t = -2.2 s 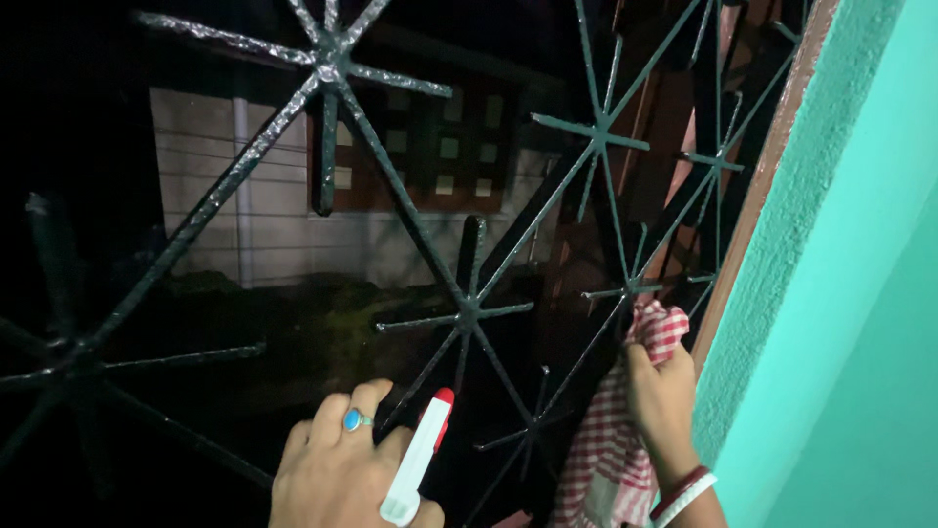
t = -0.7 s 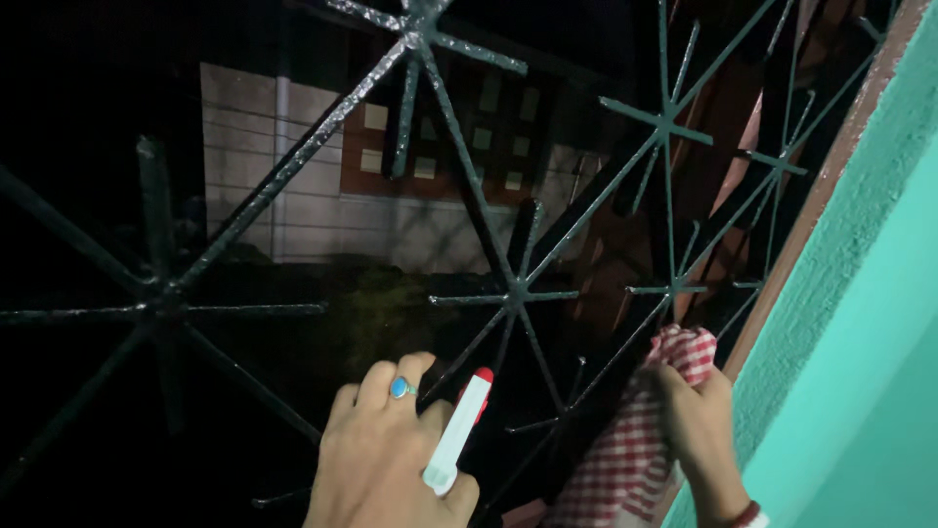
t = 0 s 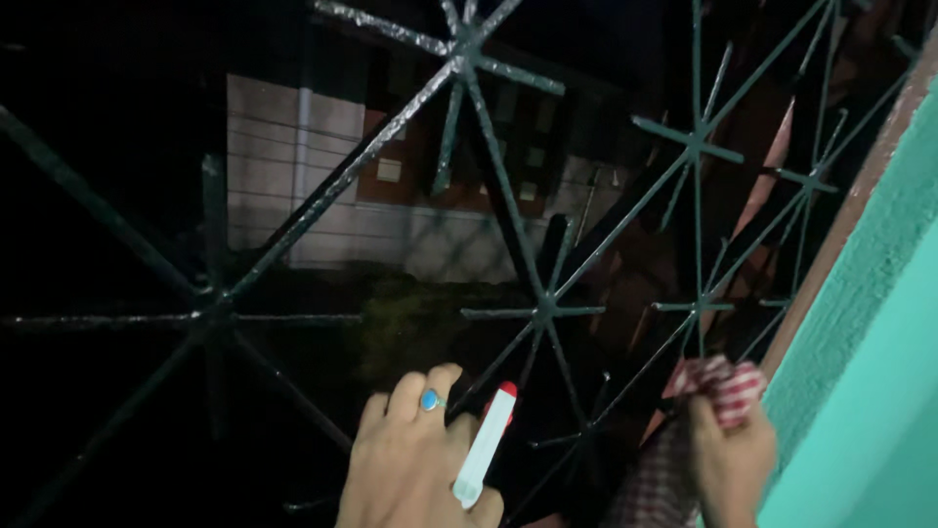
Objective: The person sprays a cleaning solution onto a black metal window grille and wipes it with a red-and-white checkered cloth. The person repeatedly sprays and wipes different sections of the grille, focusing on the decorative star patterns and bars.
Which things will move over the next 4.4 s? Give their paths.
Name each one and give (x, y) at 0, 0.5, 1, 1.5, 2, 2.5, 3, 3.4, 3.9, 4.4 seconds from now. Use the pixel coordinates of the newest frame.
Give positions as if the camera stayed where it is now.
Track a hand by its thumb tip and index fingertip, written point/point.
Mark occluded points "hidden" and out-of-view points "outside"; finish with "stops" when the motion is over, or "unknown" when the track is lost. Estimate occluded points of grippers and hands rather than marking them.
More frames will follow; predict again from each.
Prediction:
red-and-white checkered cloth: (682, 444) (684, 447) (684, 425) (707, 426) (684, 410) (679, 442) (632, 412) (630, 420) (635, 425) (608, 437)
left hand: (470, 493)/(447, 455) (471, 497)/(454, 450) (476, 498)/(458, 456) (464, 496)/(446, 465) (477, 483)/(447, 457) (467, 489)/(450, 463) (470, 491)/(448, 464) (476, 500)/(455, 455) (473, 489)/(455, 453) (472, 486)/(459, 437)
right hand: (695, 391)/(700, 386) (706, 379)/(726, 381) (694, 342)/(717, 337) (724, 372)/(723, 341) (696, 338)/(718, 331) (697, 376)/(721, 386) (666, 319)/(690, 317) (658, 337)/(682, 341) (655, 342)/(680, 340) (623, 377)/(644, 370)

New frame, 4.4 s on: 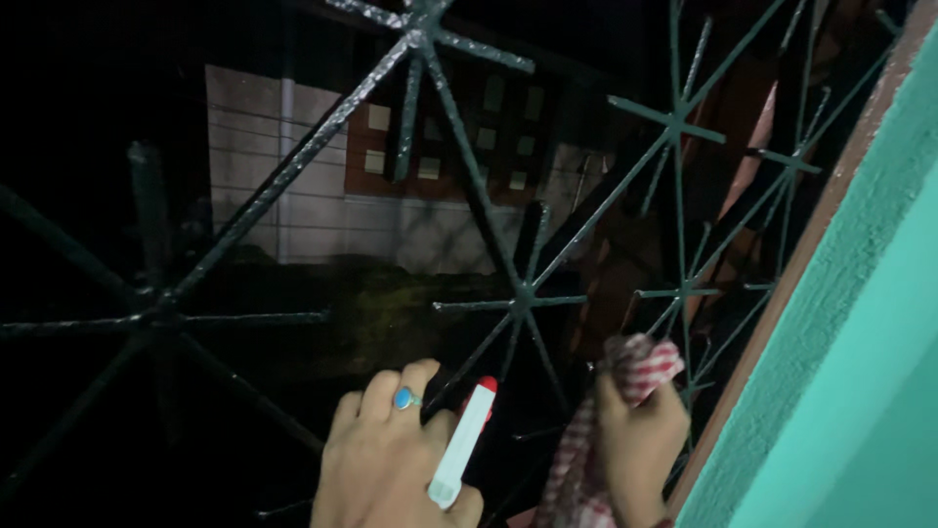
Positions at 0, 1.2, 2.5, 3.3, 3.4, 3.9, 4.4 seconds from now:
red-and-white checkered cloth: (592, 433) (628, 427) (642, 428) (598, 438) (620, 438) (632, 411) (650, 390)
left hand: (452, 488)/(440, 438) (452, 492)/(433, 448) (466, 479)/(436, 468) (445, 491)/(438, 461) (445, 502)/(445, 467) (448, 494)/(443, 470) (457, 462)/(437, 470)
right hand: (606, 372)/(627, 364) (664, 325)/(677, 334) (652, 363)/(677, 380) (611, 402)/(617, 373) (640, 387)/(646, 371) (643, 321)/(663, 310) (669, 328)/(675, 320)

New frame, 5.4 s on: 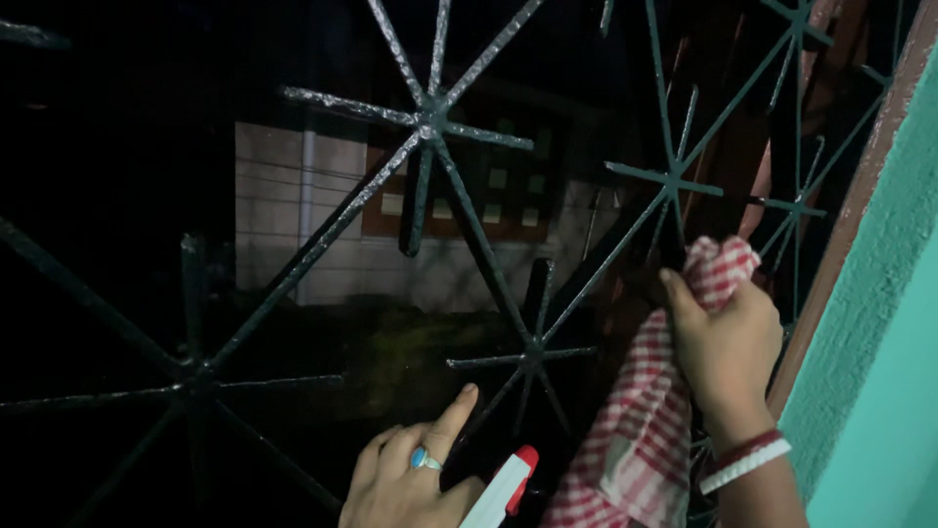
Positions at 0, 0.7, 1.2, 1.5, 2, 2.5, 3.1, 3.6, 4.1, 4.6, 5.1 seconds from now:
red-and-white checkered cloth: (645, 402) (700, 409) (683, 418) (676, 426) (695, 398) (702, 411) (696, 424) (656, 391) (690, 420) (683, 388) (676, 425)
left hand: (464, 502)/(454, 510) (471, 495)/(450, 505) (468, 504)/(446, 518) (472, 503)/(446, 506) (460, 495)/(447, 503) (464, 493)/(462, 485) (475, 498)/(461, 504) (476, 496)/(453, 511) (475, 498)/(452, 513) (482, 492)/(458, 506) (473, 504)/(460, 499)
right hand: (667, 276)/(697, 294) (709, 301)/(714, 328) (699, 311)/(712, 311) (712, 323)/(715, 312) (738, 257)/(760, 276) (725, 291)/(737, 319) (723, 301)/(739, 329) (663, 251)/(691, 256) (709, 294)/(723, 306) (696, 246)/(734, 269) (693, 288)/(733, 314)

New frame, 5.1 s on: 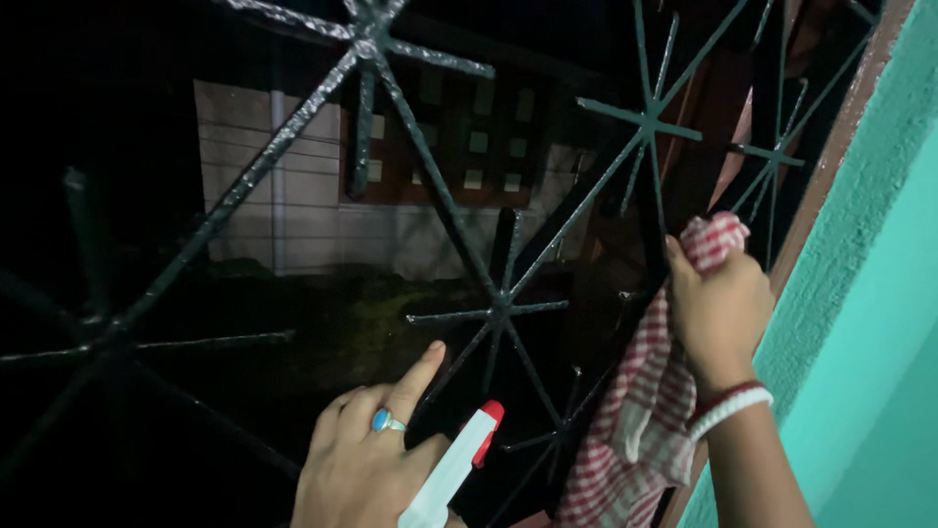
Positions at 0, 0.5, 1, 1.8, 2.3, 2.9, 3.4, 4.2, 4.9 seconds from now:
red-and-white checkered cloth: (648, 384) (660, 367) (676, 363) (680, 375) (684, 387) (690, 393) (653, 399) (671, 401) (626, 390)
left hand: (437, 470)/(424, 465) (443, 468)/(421, 477) (435, 465)/(420, 470) (441, 459)/(411, 482) (455, 509)/(419, 484) (448, 468)/(424, 480) (433, 504)/(405, 499) (455, 510)/(421, 490) (437, 466)/(423, 479)
right hand: (669, 244)/(708, 270) (665, 227)/(694, 231) (738, 222)/(750, 237) (692, 263)/(702, 300) (689, 307)/(709, 320) (708, 325)/(707, 318) (673, 316)/(671, 310) (699, 323)/(691, 318) (634, 341)/(640, 334)

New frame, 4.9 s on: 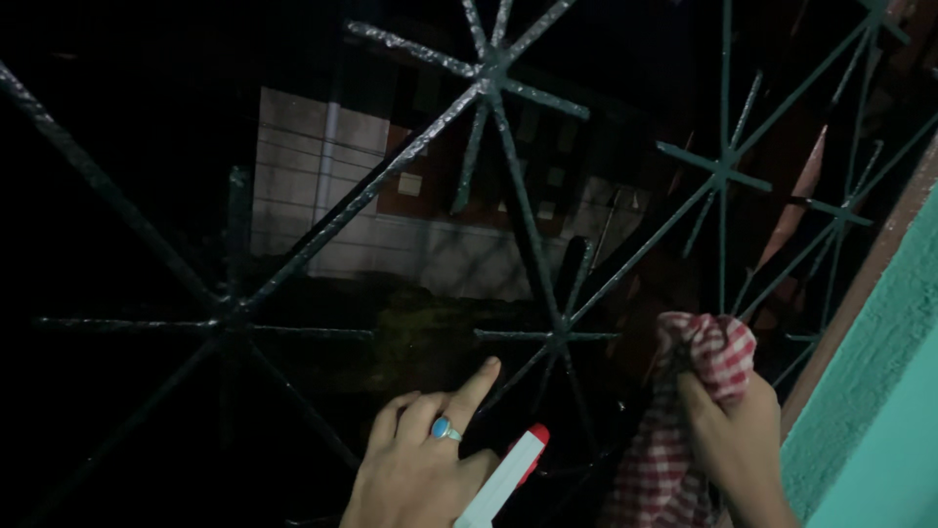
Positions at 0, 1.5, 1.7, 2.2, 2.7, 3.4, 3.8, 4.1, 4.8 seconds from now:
white spray bottle with red trigger: (503, 483) (515, 472) (502, 471) (455, 465) (606, 413) (521, 431) (509, 436) (496, 425) (500, 427)
red-and-white checkered cloth: (674, 421) (715, 429) (714, 437) (672, 436) (644, 441) (631, 456) (705, 472) (686, 465) (684, 469)
left hand: (484, 471)/(469, 482) (483, 474)/(470, 481) (474, 474)/(453, 483) (446, 468)/(430, 408) (603, 466)/(619, 396) (529, 468)/(531, 443) (511, 477)/(515, 448) (501, 469)/(503, 438) (507, 463)/(510, 435)
right hand: (686, 372)/(692, 366) (767, 350)/(764, 344) (756, 330)/(758, 351) (707, 332)/(707, 331) (662, 349)/(662, 341) (661, 386)/(675, 390) (711, 380)/(739, 391) (703, 372)/(729, 379) (710, 388)/(719, 381)

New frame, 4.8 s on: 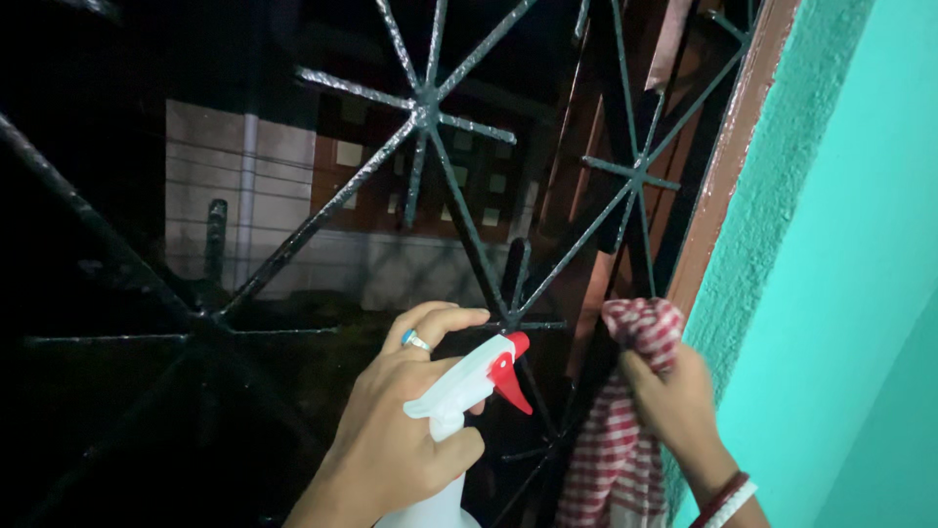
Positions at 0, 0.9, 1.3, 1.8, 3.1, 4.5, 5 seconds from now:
white spray bottle with red trigger: (454, 405) (456, 413) (463, 414) (471, 406) (476, 409) stops
red-and-white checkered cloth: (616, 425) (629, 404) (622, 374) (627, 401) (639, 403) (639, 404) (650, 387)
left hand: (463, 434)/(464, 410) (455, 448)/(461, 423) (461, 448)/(472, 419) (457, 445)/(469, 422) (456, 449)/(476, 425) (473, 456)/(490, 411) (484, 436)/(500, 400)
right hand: (630, 354)/(637, 348) (648, 338)/(656, 336) (633, 269)/(661, 260) (630, 296)/(661, 289) (639, 305)/(667, 312) (636, 288)/(664, 285) (649, 269)/(676, 265)

